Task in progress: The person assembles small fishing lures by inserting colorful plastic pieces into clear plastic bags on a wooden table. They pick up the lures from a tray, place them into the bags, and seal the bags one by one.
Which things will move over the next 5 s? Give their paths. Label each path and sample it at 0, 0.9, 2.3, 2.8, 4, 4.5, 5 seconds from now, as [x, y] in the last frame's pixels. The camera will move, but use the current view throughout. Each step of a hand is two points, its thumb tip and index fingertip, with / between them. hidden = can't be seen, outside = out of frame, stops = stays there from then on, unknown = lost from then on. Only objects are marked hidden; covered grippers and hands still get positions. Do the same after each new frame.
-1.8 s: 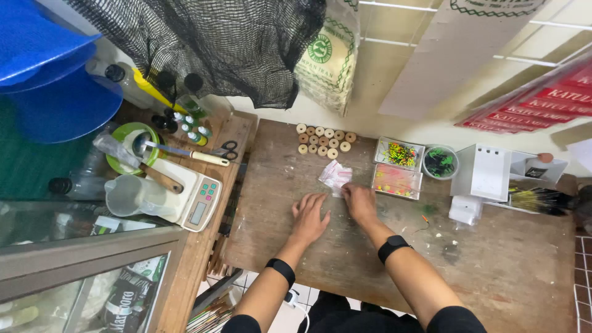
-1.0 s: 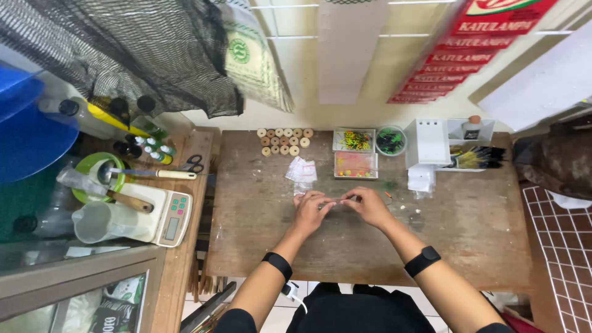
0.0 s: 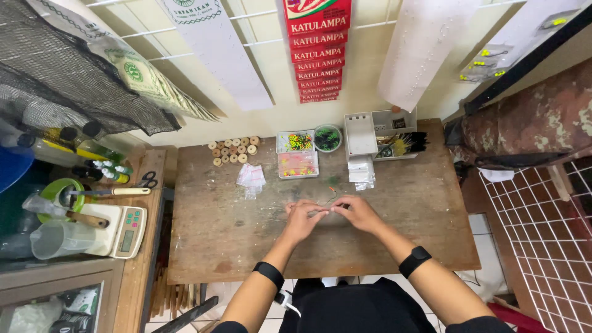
small clear zip bag: [329, 209] [338, 211] [332, 221] [329, 223] [321, 207] [314, 206] [327, 206]
small orange lure piece: [333, 190] [333, 190] [333, 190] [333, 190] [333, 190] [332, 191] [335, 202]
left hand: [326, 215]/[325, 211] [336, 214]/[332, 211] [338, 237]/[334, 216] [336, 234]/[332, 220] [321, 217]/[316, 204] [316, 215]/[311, 203] [325, 215]/[320, 204]
right hand: [334, 210]/[333, 207] [345, 214]/[343, 209] [341, 222]/[339, 219] [343, 227]/[337, 223] [343, 199]/[345, 194] [334, 194]/[336, 191] [338, 203]/[337, 200]

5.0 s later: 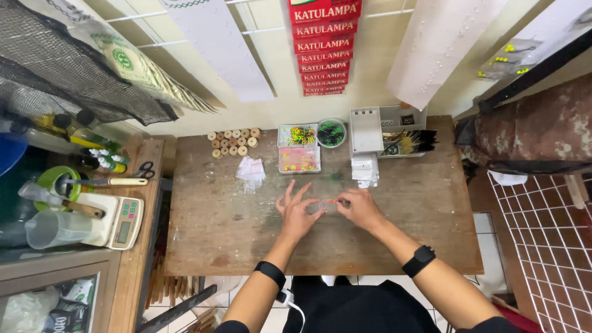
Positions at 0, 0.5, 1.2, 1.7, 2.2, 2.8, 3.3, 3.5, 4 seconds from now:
small clear zip bag: [327, 205] [324, 209] [322, 208] [322, 214] [317, 211] [311, 208] stops
small orange lure piece: [335, 201] hidden hidden hidden hidden hidden [295, 206] stops
left hand: [324, 214]/[319, 203] [327, 219]/[323, 205] [322, 222]/[316, 209] [327, 228]/[324, 213] [323, 224]/[318, 209] [299, 222]/[293, 200] [291, 180]/[288, 159] [288, 169]/[284, 148] [282, 159]/[279, 139]
right hand: [338, 203]/[338, 199] [343, 208]/[341, 200] [336, 210]/[336, 206] [331, 218]/[330, 216] [327, 211]/[328, 206] [319, 209]/[318, 203] [302, 165]/[304, 155] [298, 149]/[303, 140] [295, 133]/[295, 128]

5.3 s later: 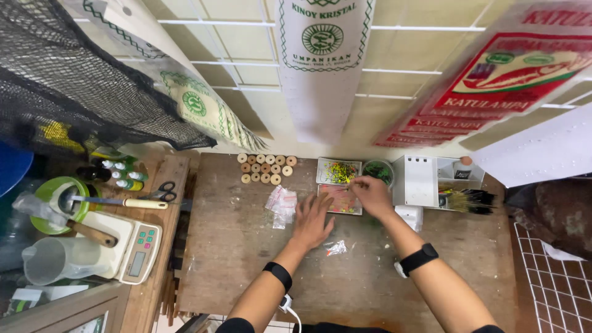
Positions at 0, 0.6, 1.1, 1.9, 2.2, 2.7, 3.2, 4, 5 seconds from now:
small clear zip bag: [336, 248] [336, 248] [336, 248] [338, 262] [340, 261] [343, 261] [350, 257] [348, 258] [350, 262]
bunch of yellow-black lure pieces: [351, 187] [368, 246] [379, 256] stops
yellow-black lure piece: hidden hidden hidden hidden hidden [392, 251] [387, 266] [374, 271] [377, 276]
left hand: [333, 220]/[330, 197] [346, 276]/[348, 254] [342, 274]/[342, 255] [351, 284]/[346, 268] [353, 286]/[348, 270] [358, 289]/[353, 273] [369, 289]/[365, 273] [366, 292]/[361, 276] [373, 295]/[368, 279]
right hand: [352, 186]/[353, 182] [370, 246]/[371, 243] [386, 267]/[384, 260] [380, 266]/[381, 262] [382, 268]/[382, 263] [393, 258]/[396, 256] [395, 271]/[391, 263] [381, 272]/[381, 267] [386, 283]/[382, 270]

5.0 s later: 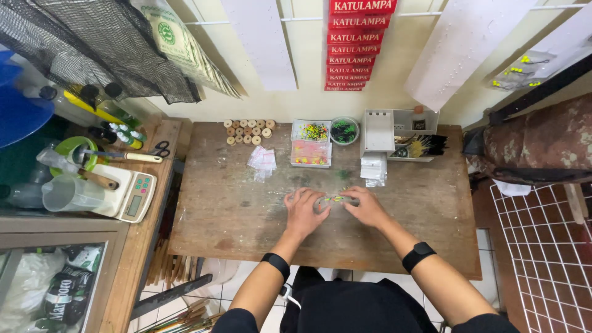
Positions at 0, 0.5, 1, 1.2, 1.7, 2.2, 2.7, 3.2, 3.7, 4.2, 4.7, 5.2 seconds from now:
small clear zip bag: [323, 204] [324, 205] [326, 208] [326, 209] [323, 207] [327, 211] [325, 214] [307, 209] [306, 209] [320, 206] [321, 210] [324, 211]
left hand: [328, 209]/[323, 195] [328, 212]/[323, 197] [330, 215]/[327, 201] [331, 215]/[327, 201] [328, 213]/[322, 198] [333, 217]/[329, 202] [332, 220]/[327, 206] [314, 213]/[308, 201] [313, 213]/[307, 201] [326, 211]/[321, 199] [328, 213]/[323, 201] [330, 216]/[326, 203]
right hand: [343, 204]/[340, 194] [340, 204]/[338, 200] [337, 203]/[337, 198] [335, 206]/[334, 202] [341, 204]/[339, 197] [336, 207]/[338, 202] [333, 208]/[334, 201] [334, 201]/[333, 199] [331, 204]/[334, 201] [338, 200]/[338, 196] [333, 207]/[331, 204] [333, 208]/[333, 204]

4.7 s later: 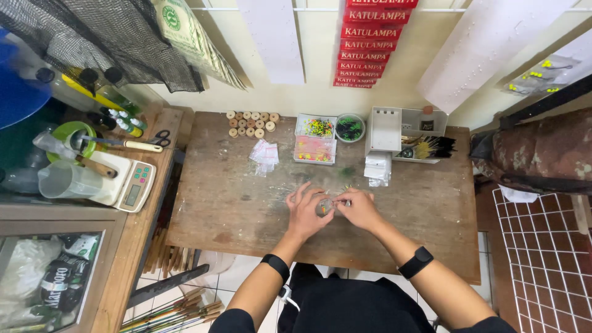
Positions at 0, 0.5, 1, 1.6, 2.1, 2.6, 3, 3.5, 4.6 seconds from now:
small clear zip bag: [325, 208] [328, 209] [329, 208] [334, 211] [330, 211] [328, 208] [318, 183] [300, 150] hidden
left hand: [332, 211]/[327, 199] [334, 215]/[330, 201] [334, 214]/[327, 201] [329, 208]/[327, 204] [328, 211]/[326, 206] [324, 207]/[322, 203] [306, 190]/[303, 177] [290, 173]/[289, 159] [256, 184]/[253, 166]
right hand: [337, 205]/[335, 202] [337, 207]/[337, 202] [341, 204]/[338, 205] [339, 204]/[338, 201] [333, 210]/[336, 207] [332, 203]/[334, 203] [324, 182]/[325, 180] [306, 153]/[306, 149] [269, 178]/[270, 164]

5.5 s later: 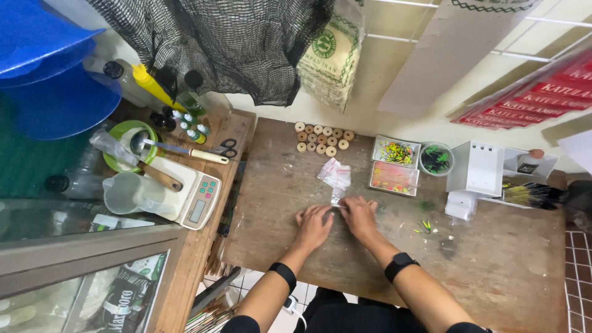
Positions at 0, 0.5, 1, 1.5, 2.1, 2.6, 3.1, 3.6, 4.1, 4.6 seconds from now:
small clear zip bag: [337, 203] [376, 216] [414, 239] [451, 255] [438, 255] [432, 259] [440, 253] [442, 261] [440, 261] [433, 262]
yellow-black lure piece: hidden hidden hidden hidden hidden hidden [459, 249] [461, 254] [455, 256] [440, 239]
left hand: [332, 216]/[330, 207] [367, 220]/[367, 216] [410, 245]/[408, 241] [447, 261]/[448, 254] [437, 259]/[432, 254] [432, 264]/[428, 257] [436, 260]/[433, 255] [442, 266]/[438, 260] [438, 267]/[434, 260] [431, 267]/[428, 260]
right hand: [342, 210]/[341, 204] [377, 225]/[381, 210] [421, 239]/[420, 235] [458, 258]/[457, 252] [446, 254]/[443, 244] [440, 250]/[440, 246] [468, 255]/[467, 245] [471, 260]/[466, 253] [465, 262]/[463, 254] [445, 244]/[444, 240]

